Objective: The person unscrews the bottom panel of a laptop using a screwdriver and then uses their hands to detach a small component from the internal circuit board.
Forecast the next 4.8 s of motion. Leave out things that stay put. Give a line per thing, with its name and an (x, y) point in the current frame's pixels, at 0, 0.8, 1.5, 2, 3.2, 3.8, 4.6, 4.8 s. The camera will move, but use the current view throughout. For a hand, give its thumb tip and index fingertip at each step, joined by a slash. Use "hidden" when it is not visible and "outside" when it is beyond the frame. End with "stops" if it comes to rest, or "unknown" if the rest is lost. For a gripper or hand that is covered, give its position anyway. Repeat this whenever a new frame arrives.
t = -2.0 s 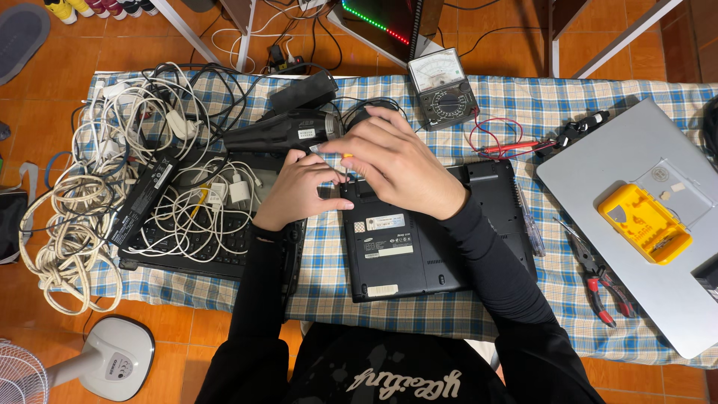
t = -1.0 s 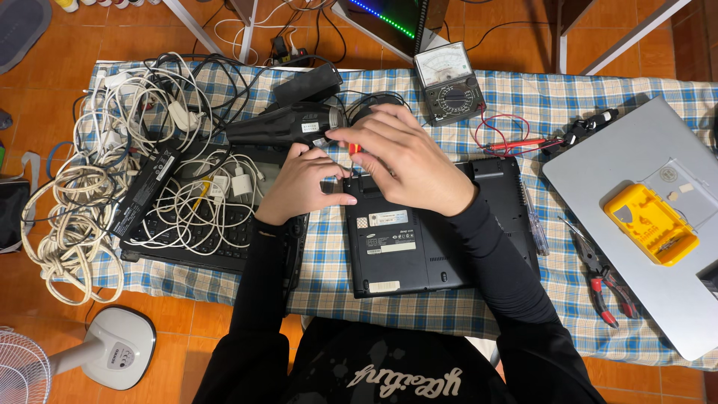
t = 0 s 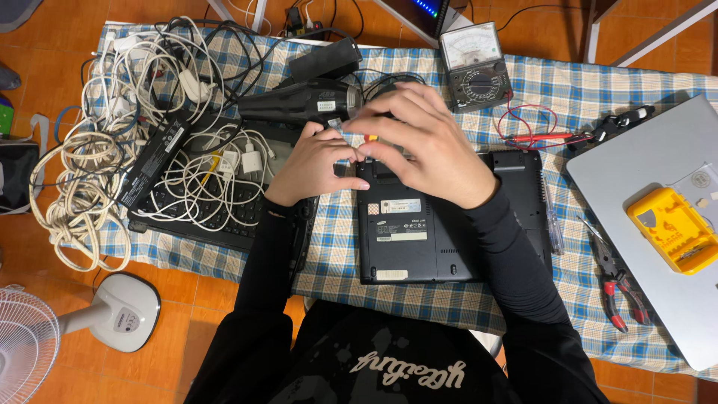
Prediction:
small screwdriver with yellow and red handle: (369, 140) (369, 135) (366, 141) (367, 139) (399, 143) (363, 138) (377, 138) (372, 148)
left hand: (366, 192)/(357, 165) (365, 190)/(352, 163) (365, 191)/(355, 162) (366, 189)/(354, 163) (384, 192)/(373, 161) (362, 186)/(355, 157) (370, 188)/(361, 162) (369, 190)/(360, 162)
right hand: (367, 153)/(358, 132) (365, 145)/(348, 119) (359, 157)/(346, 130) (361, 159)/(345, 126) (394, 158)/(383, 133) (358, 155)/(347, 127) (373, 146)/(356, 121) (366, 160)/(354, 134)

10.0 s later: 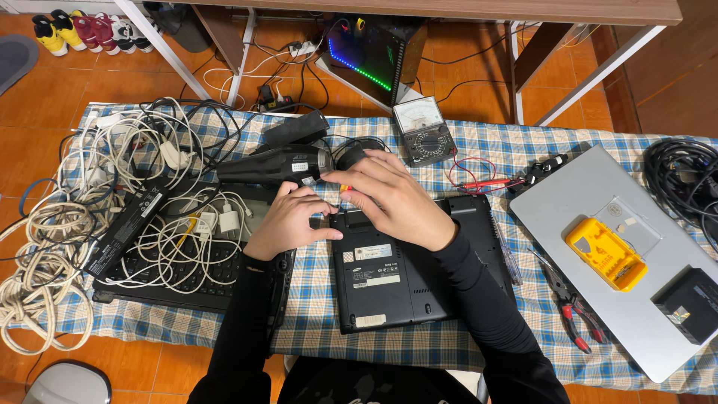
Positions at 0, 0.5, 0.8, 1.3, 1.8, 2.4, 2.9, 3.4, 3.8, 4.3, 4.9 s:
left hand: (340, 241)/(330, 216) (340, 240)/(328, 216) (340, 240)/(331, 216) (340, 240)/(330, 216) (340, 239)/(329, 215) (341, 239)/(329, 216) (340, 239)/(328, 217) (339, 239)/(326, 217) (339, 238)/(326, 216) (339, 238)/(325, 217) (317, 227)/(310, 224)

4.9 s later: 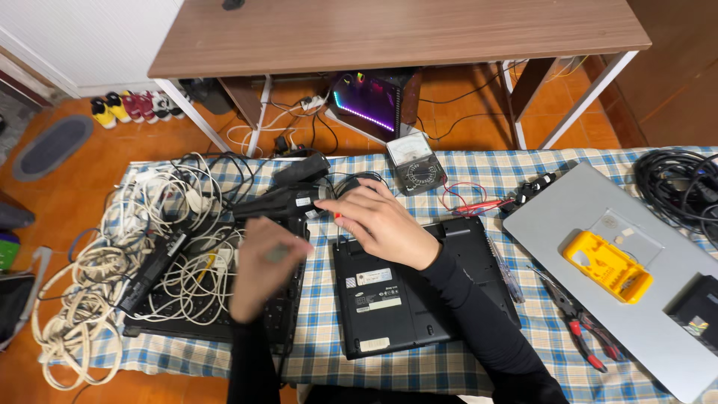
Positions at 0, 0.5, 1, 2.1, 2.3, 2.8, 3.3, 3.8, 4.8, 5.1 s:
left hand: (317, 255)/(311, 253) outside/(475, 394) outside/(541, 399) outside/(530, 377) outside/(501, 366) (293, 259)/(289, 264) (334, 216)/(338, 212) (345, 257)/(344, 230) (339, 271)/(340, 238) (339, 270)/(338, 239)
right hand: (339, 221)/(319, 205) (337, 230)/(316, 210) (343, 224)/(322, 205) (341, 223)/(320, 204) (341, 224)/(320, 205) (342, 231)/(328, 217) (344, 221)/(330, 207) (346, 220)/(333, 199) (345, 223)/(328, 209) (342, 230)/(327, 211)

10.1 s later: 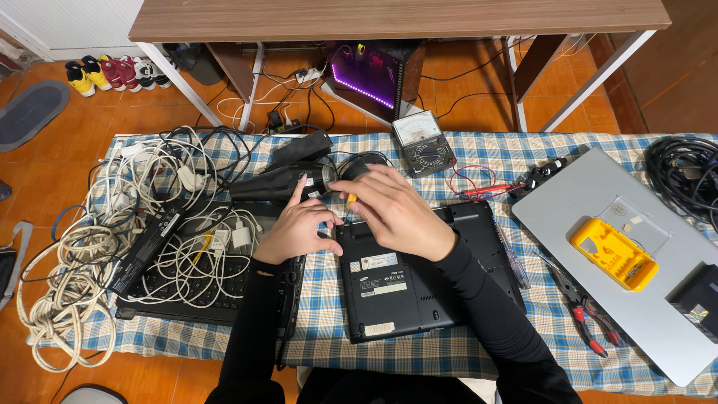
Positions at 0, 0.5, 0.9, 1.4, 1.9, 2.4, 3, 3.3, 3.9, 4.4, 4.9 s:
right hand: (350, 208)/(333, 185) (347, 209)/(332, 183) (344, 212)/(331, 188) (346, 209)/(332, 188) (346, 208)/(334, 184) (345, 210)/(330, 189) (345, 211)/(330, 196) (340, 223)/(329, 198) (341, 218)/(331, 201) (345, 209)/(331, 188) (348, 207)/(334, 184)

